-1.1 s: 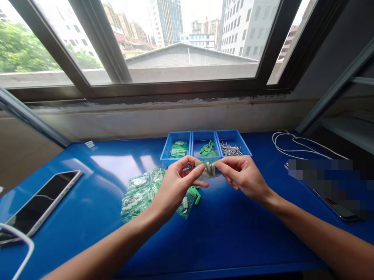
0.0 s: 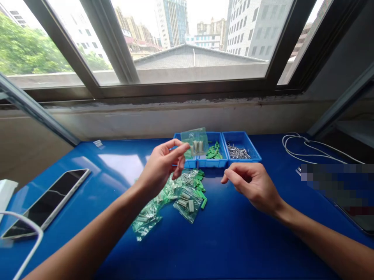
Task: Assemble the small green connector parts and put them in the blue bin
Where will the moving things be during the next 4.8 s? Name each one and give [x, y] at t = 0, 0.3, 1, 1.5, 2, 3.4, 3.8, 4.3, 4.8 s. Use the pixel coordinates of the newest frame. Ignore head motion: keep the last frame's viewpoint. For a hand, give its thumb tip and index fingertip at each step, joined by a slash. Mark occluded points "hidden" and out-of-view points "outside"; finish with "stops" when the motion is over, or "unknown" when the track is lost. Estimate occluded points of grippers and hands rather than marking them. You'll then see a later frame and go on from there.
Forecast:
clear green bag of parts: [195, 144] [184, 150] [184, 150] [184, 150] [184, 150] [184, 150] hidden hidden hidden
clear green bag of parts: [188, 204] [188, 204] [188, 204] [190, 199] [213, 176] [214, 180] [185, 146] [184, 151] [184, 151]
small green connector: [204, 203] [204, 203] [204, 203] [204, 203] [204, 203] [204, 203] [204, 203] [206, 204] [209, 188]
left hand: [193, 145]/[183, 154] [176, 165]/[173, 149] [191, 206]/[208, 192] [198, 201]/[195, 197] [214, 172]/[208, 178] [209, 179]/[204, 189] [184, 142]/[179, 158] [201, 172]/[201, 178] [201, 179]/[204, 180]
right hand: [224, 173]/[224, 189] [220, 178]/[221, 193] [218, 181]/[220, 195] [214, 188]/[214, 196] [220, 169]/[218, 179] [217, 176]/[220, 195] [220, 171]/[219, 190] [210, 207]/[204, 205] [212, 192]/[212, 193]

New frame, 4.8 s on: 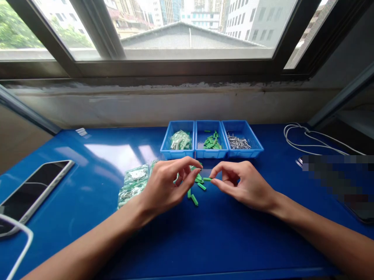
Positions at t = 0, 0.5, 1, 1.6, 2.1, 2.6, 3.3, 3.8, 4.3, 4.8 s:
small green connector: [207, 179] [209, 176] [211, 176] [214, 183] [219, 147] hidden hidden hidden hidden hidden
small green connector: [202, 186] [202, 186] [202, 186] [202, 186] [202, 186] [200, 185] [209, 177] stops
left hand: [199, 170]/[202, 171] [205, 177]/[206, 176] [208, 179]/[212, 176] [210, 186]/[214, 188] [193, 165]/[199, 164] [188, 166]/[197, 171] [203, 178]/[205, 179] [205, 179]/[208, 180] stops
right hand: [210, 183]/[210, 184] [212, 182]/[212, 179] [215, 180]/[213, 177] [218, 184]/[217, 182] [222, 153]/[221, 151] [208, 189]/[208, 185] [214, 184]/[213, 179] [213, 182]/[214, 179] [218, 182]/[216, 182] [216, 182]/[213, 180]

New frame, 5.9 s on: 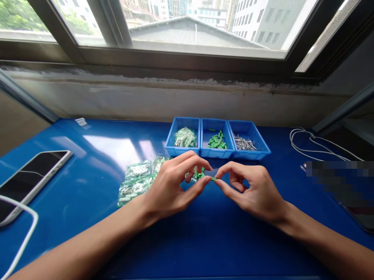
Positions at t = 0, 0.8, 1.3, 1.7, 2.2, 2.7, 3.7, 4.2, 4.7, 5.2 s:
small green connector: [193, 191] [193, 191] [193, 191] [193, 191] [193, 191] [201, 193] [216, 173] [219, 182] [220, 177] [218, 179]
left hand: [208, 176]/[209, 175] [212, 180]/[218, 179] [213, 182]/[217, 183] [213, 181]/[218, 180] [200, 158]/[205, 159] [198, 160]/[205, 163] [208, 175]/[211, 173] [209, 183]/[214, 184] [210, 179]/[213, 180] [210, 180]/[214, 180]
right hand: [216, 182]/[217, 182] [222, 181]/[221, 180] [223, 184]/[222, 184] [221, 180]/[219, 180] [227, 155]/[223, 148] [206, 192]/[198, 190] [217, 178]/[215, 177] [219, 185]/[219, 182] [221, 183]/[221, 180] [220, 185]/[217, 182]

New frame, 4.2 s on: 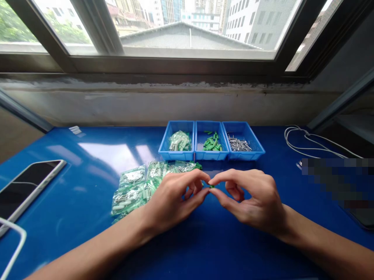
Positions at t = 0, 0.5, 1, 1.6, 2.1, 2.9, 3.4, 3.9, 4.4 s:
small green connector: hidden hidden hidden hidden [202, 177] [207, 177] [207, 182] [211, 185] [222, 148]
left hand: [204, 187]/[209, 188] [204, 184]/[207, 184] [204, 184]/[208, 184] [192, 166]/[197, 164] [192, 167]/[198, 170] [204, 177]/[205, 179] [206, 184]/[206, 182] [207, 184]/[210, 184] [189, 166]/[196, 159]
right hand: [213, 189]/[213, 186] [215, 187]/[215, 184] [214, 189]/[212, 186] [204, 185]/[205, 181] [208, 180]/[209, 179] [211, 181]/[211, 179] [211, 182]/[209, 180] [215, 186]/[213, 185] [222, 152]/[223, 150]

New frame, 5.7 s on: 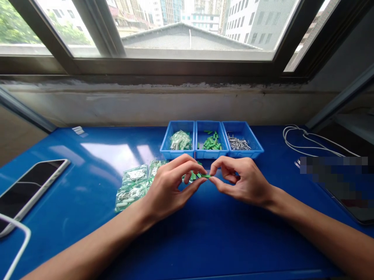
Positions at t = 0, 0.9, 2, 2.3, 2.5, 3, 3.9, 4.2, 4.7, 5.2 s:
small green connector: hidden hidden hidden hidden hidden [206, 173] [208, 175] [207, 180] [209, 178] [223, 139]
left hand: [204, 178]/[206, 177] [207, 180]/[210, 180] [191, 160]/[194, 160] [193, 161]/[196, 162] [194, 163]/[197, 165] [202, 174]/[205, 173] [203, 177]/[206, 178] [205, 181]/[208, 180] [204, 179]/[208, 179] [191, 165]/[197, 168]
right hand: [213, 180]/[212, 178] [210, 181]/[208, 179] [223, 147]/[221, 143] [202, 181]/[205, 174] [201, 179]/[203, 176] [210, 176]/[209, 174] [211, 179]/[211, 175] [210, 181]/[209, 178] [214, 179]/[213, 178] [224, 144]/[224, 143]

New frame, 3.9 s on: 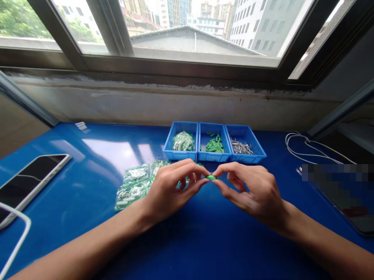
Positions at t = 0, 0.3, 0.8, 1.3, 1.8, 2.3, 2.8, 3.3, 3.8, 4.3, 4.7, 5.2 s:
small green connector: [211, 177] [210, 182] [212, 180] [227, 142] hidden hidden hidden hidden hidden hidden hidden hidden
small green connector: hidden hidden hidden hidden hidden [205, 182] [208, 177] [211, 181] [210, 176] [211, 177] hidden hidden
left hand: [206, 179]/[209, 180] [208, 183]/[211, 182] [207, 181]/[211, 181] [195, 166]/[201, 169] [194, 165]/[199, 170] [197, 167]/[201, 172] [205, 177]/[209, 176] [207, 180]/[213, 184] [205, 176]/[211, 175] [207, 178]/[212, 177] [191, 160]/[198, 159] [193, 162]/[201, 164]
right hand: [214, 181]/[215, 177] [213, 183]/[212, 181] [217, 182]/[216, 181] [228, 147]/[228, 145] [204, 193]/[196, 187] [211, 184]/[211, 183] [213, 180]/[213, 178] [214, 183]/[213, 182] [215, 178]/[213, 176] [215, 179]/[214, 178] [226, 148]/[223, 146] [205, 172]/[200, 165]

